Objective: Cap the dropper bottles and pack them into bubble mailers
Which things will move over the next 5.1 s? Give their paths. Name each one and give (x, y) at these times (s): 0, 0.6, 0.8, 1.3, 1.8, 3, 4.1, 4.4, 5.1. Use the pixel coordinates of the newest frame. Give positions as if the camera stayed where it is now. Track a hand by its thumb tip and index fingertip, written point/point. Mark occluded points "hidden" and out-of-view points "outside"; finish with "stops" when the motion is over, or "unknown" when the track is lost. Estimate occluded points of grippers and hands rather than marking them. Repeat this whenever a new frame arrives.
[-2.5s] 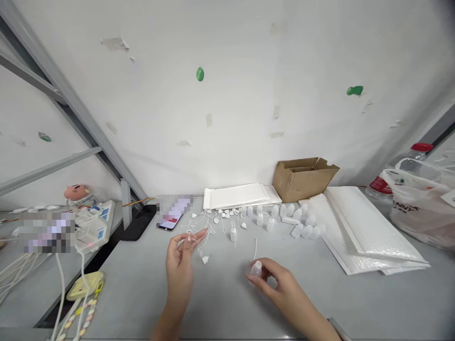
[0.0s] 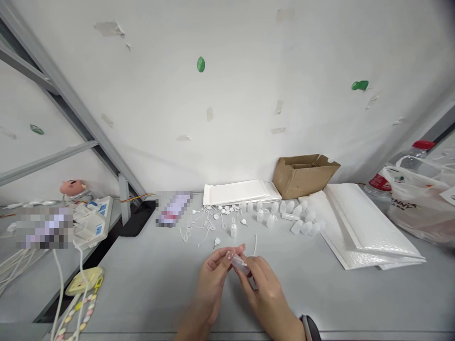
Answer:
translucent dropper bottle: (240, 264) (237, 264) (236, 264) (237, 267) (235, 262) (235, 263) (247, 256) (240, 264) (235, 267)
thin white cap tether: (233, 256) (236, 251) (234, 249) (247, 254) (244, 249) (222, 268) (233, 252) (228, 264) (225, 260)
white needle-tip cap: (217, 241) (207, 242) (204, 248) (205, 252) (207, 242) (216, 240) (221, 248) (224, 260) (222, 261)
left hand: (234, 250)/(239, 249) (231, 249)/(239, 251) (229, 249)/(235, 245) (230, 252)/(238, 256) (228, 249)/(239, 253) (227, 249)/(235, 250) (222, 249)/(223, 247) (227, 262)/(226, 260) (221, 254)/(222, 254)
right hand: (242, 269)/(235, 260) (231, 267)/(230, 274) (233, 270)/(232, 267) (242, 259)/(240, 280) (239, 260)/(237, 275) (240, 259)/(232, 279) (249, 261)/(247, 261) (245, 271)/(241, 262) (242, 275)/(235, 265)

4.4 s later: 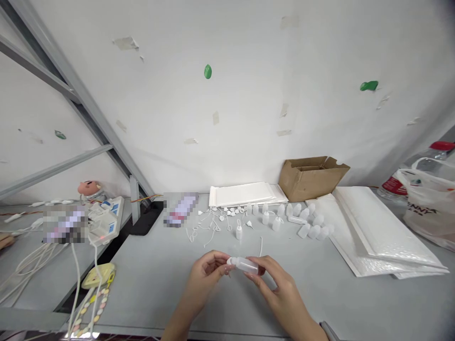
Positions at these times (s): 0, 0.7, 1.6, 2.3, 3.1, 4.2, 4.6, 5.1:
translucent dropper bottle: (245, 265) (240, 269) (235, 270) (235, 265) (234, 271) (241, 265) (246, 260) (243, 265)
thin white cap tether: (233, 265) (230, 261) (226, 263) (225, 279) (226, 265) (219, 271) (223, 257) (221, 257)
white needle-tip cap: (230, 261) (228, 262) (222, 260) (222, 257) (223, 261) (231, 253) (235, 251) (232, 257)
left hand: (232, 263)/(231, 262) (226, 255)/(228, 255) (218, 254)/(222, 252) (219, 254)/(222, 252) (222, 255)/(225, 255) (213, 244)/(228, 242) (212, 246)/(222, 234) (216, 248)/(222, 236)
right hand: (250, 273)/(246, 264) (248, 277)/(241, 266) (236, 277)/(235, 273) (237, 265)/(234, 273) (240, 262)/(234, 278) (243, 260)/(239, 280) (247, 264)/(245, 269) (245, 269)/(244, 275)

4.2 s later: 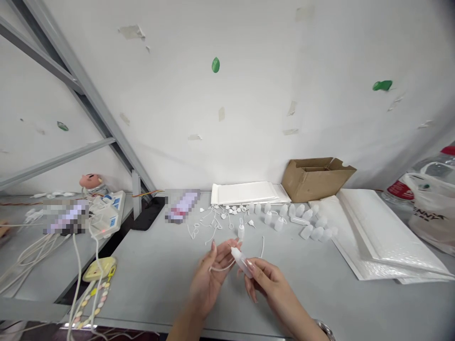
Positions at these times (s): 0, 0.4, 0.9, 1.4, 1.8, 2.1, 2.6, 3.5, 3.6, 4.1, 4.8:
translucent dropper bottle: (244, 264) (249, 259) (246, 264) (244, 267) (242, 276) (242, 277) (243, 278) (242, 278) (242, 278) (246, 271) (245, 279)
thin white cap tether: (222, 269) (226, 255) (223, 256) (224, 263) (221, 263) (221, 262) (222, 262) (221, 263) (221, 262) (226, 258) (237, 259)
white needle-tip cap: (235, 252) (238, 249) (235, 256) (233, 258) (230, 268) (230, 269) (231, 270) (230, 271) (230, 271) (235, 262) (240, 267)
left hand: (216, 242)/(231, 241) (215, 243)/(225, 232) (218, 246)/(225, 235) (223, 248)/(226, 237) (220, 248)/(224, 237) (220, 248)/(223, 238) (222, 248)/(224, 241) (224, 246)/(224, 241) (224, 246)/(224, 241) (215, 241)/(228, 240) (233, 251)/(239, 246)
right hand: (247, 260)/(242, 279) (250, 263)/(247, 268) (248, 269)/(246, 274) (246, 272)/(245, 277) (244, 280)/(246, 289) (243, 281)/(246, 290) (245, 282)/(247, 290) (245, 283)/(245, 290) (245, 284)/(244, 290) (249, 275)/(247, 283) (246, 280)/(246, 281)

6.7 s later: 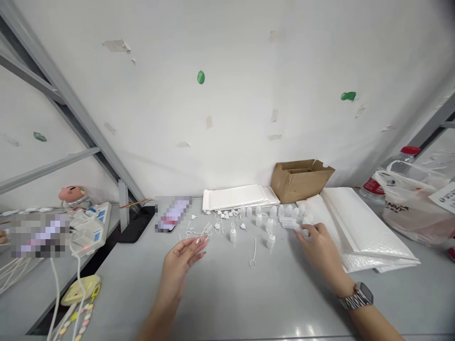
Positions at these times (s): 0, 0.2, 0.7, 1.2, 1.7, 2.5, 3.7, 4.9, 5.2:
translucent dropper bottle: (303, 233) (291, 238) (235, 268) (234, 268) (234, 270) (233, 272) (233, 268) stops
thin white cap tether: (200, 235) (206, 235) (239, 245) (224, 241) (227, 251) (231, 246) (236, 250) (209, 254) (209, 271)
left hand: (198, 239)/(199, 240) (201, 244)/(201, 242) (221, 256)/(226, 253) (223, 255)/(225, 251) (227, 259)/(233, 255) (229, 259)/(239, 260) (224, 253)/(236, 254) (220, 254)/(228, 255) (228, 258)/(237, 255)
right hand: (299, 229)/(301, 227) (287, 244)/(285, 239) (235, 276)/(232, 268) (238, 278)/(232, 264) (237, 281)/(231, 264) (235, 275)/(235, 287) (231, 273)/(228, 266) (234, 271)/(226, 282) (236, 269)/(231, 285)

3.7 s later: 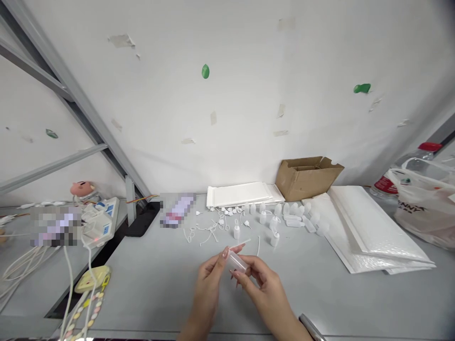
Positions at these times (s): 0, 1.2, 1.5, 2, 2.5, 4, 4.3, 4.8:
translucent dropper bottle: (237, 263) (233, 264) (236, 263) (238, 264) (259, 258) (243, 268) (246, 269) (248, 274)
thin white cap tether: (240, 245) (213, 249) (213, 265) (222, 255) (244, 257) (220, 284) (221, 277) (224, 277)
white needle-tip cap: (221, 223) (221, 223) (221, 223) (221, 223) (221, 222) (230, 257) (233, 255) (233, 261)
left hand: (227, 248)/(240, 250) (224, 250)/(232, 251) (231, 253)/(240, 251) (231, 253)/(239, 254) (221, 223)/(224, 217) (230, 259)/(229, 254) (232, 253)/(231, 243) (235, 258)/(237, 258)
right hand: (234, 268)/(231, 261) (237, 266)/(230, 277) (240, 264)/(234, 279) (243, 259)/(236, 282) (264, 256)/(255, 273) (247, 269)/(246, 286) (247, 273)/(248, 287) (248, 280)/(252, 297)

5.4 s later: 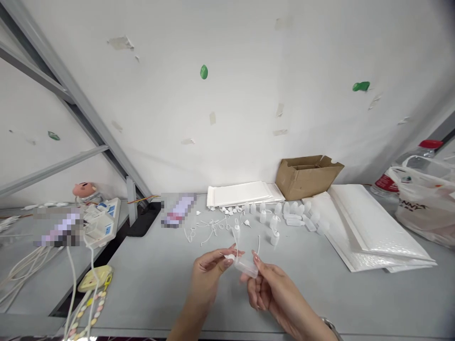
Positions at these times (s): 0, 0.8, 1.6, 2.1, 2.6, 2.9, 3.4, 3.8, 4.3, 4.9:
translucent dropper bottle: (246, 267) (247, 265) (246, 266) (243, 265) (241, 266) (242, 265) (239, 268) (245, 263) (241, 271) (243, 280)
thin white cap tether: (236, 246) (239, 255) (238, 286) (236, 248) (230, 275) (226, 264) (230, 259) (221, 250) (223, 260) (224, 263)
white needle-tip cap: (230, 258) (233, 259) (233, 263) (229, 259) (229, 259) (229, 258) (228, 259) (236, 251) (231, 263) (230, 271)
left hand: (233, 259)/(233, 254) (236, 260)/(237, 254) (238, 264)/(237, 260) (232, 260)/(233, 254) (231, 257)/(232, 254) (230, 255)/(231, 254) (229, 256)/(231, 256) (215, 243)/(226, 235) (218, 248)/(225, 238) (221, 249)/(232, 242)
right hand: (256, 250)/(247, 287) (251, 266)/(246, 262) (251, 253)/(248, 279) (248, 258)/(246, 280) (247, 260)/(244, 282) (241, 270)/(242, 270) (239, 271)/(238, 277) (252, 259)/(243, 278) (245, 270)/(248, 288) (242, 279)/(251, 298)

